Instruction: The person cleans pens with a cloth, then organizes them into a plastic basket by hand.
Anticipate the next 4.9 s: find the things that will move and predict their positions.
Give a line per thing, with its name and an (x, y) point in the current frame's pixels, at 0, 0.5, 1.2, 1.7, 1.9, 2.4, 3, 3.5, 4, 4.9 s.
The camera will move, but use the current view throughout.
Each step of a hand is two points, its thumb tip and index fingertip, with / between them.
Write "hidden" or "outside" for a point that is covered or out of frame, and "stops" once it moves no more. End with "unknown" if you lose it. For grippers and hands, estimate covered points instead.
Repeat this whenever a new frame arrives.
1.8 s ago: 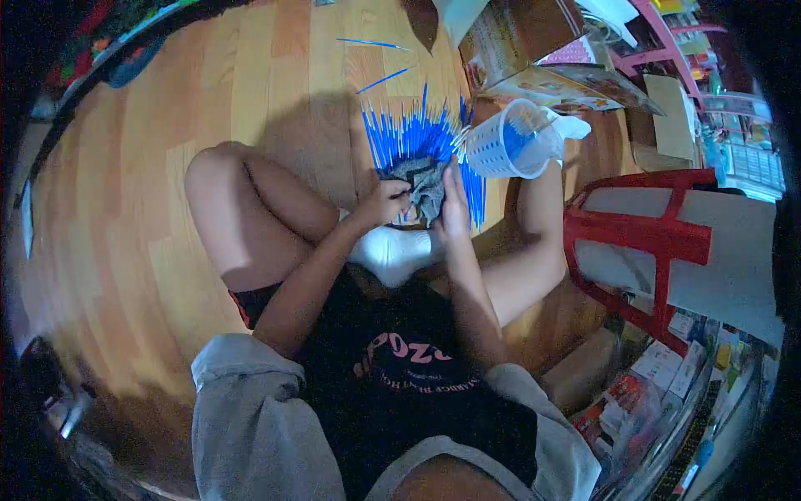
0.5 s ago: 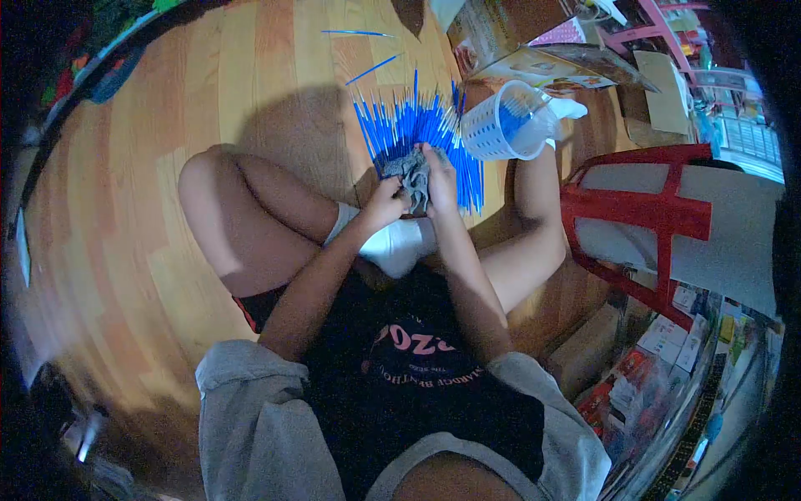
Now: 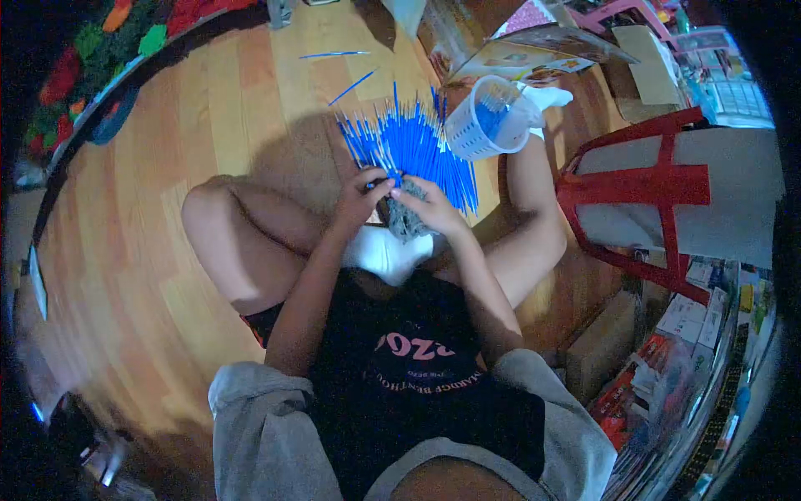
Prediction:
gray cloth: (407, 213) (423, 220) (428, 188) (435, 183) (429, 189) (423, 203) stops
small bunch of blue pens: (392, 180) (365, 158) (550, 87) hidden hidden hidden hidden hidden hidden hidden
left hand: (390, 181)/(390, 175) (355, 142)/(355, 143) (558, 74)/(542, 67) (558, 82)/(542, 63) (595, 120)/(584, 80) unknown
right hand: (394, 193)/(391, 186) (408, 208)/(407, 200) (417, 187)/(424, 177) (424, 185)/(430, 177) (419, 188)/(424, 179) (452, 191)/(451, 182) (654, 202)/(634, 145) (586, 100)/(571, 75) (598, 98)/(583, 70) (698, 320)/(680, 294)

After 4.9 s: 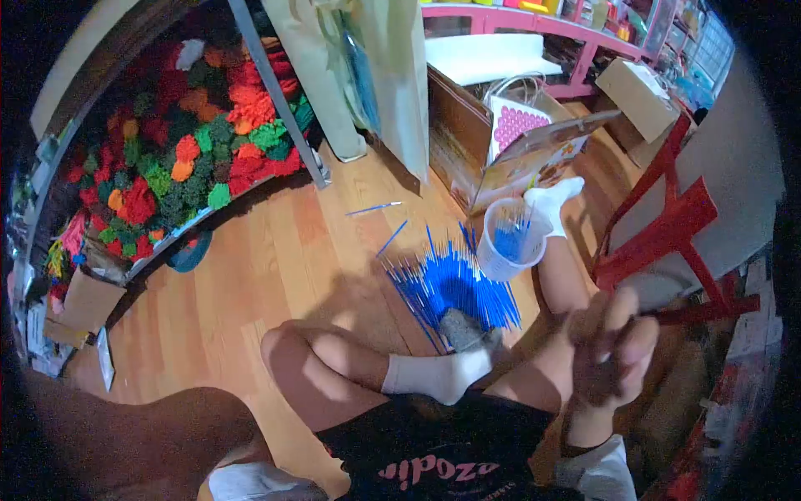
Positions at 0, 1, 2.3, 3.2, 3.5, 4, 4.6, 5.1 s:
small bunch of blue pens: hidden hidden hidden hidden hidden (399, 279) (367, 268) (378, 277)
left hand: (169, 395)/(150, 336) (434, 405)/(438, 349) (380, 435)/(383, 388) (404, 290)/(396, 293) (400, 299)/(399, 299) (407, 284)/(405, 282) (378, 271)/(363, 265) (386, 284)/(375, 270)
right hand: (635, 379)/(616, 361) (657, 403)/(666, 360) (653, 321)/(665, 278) (462, 349)/(454, 331) (458, 347)/(449, 331) (456, 343)/(449, 331) stops

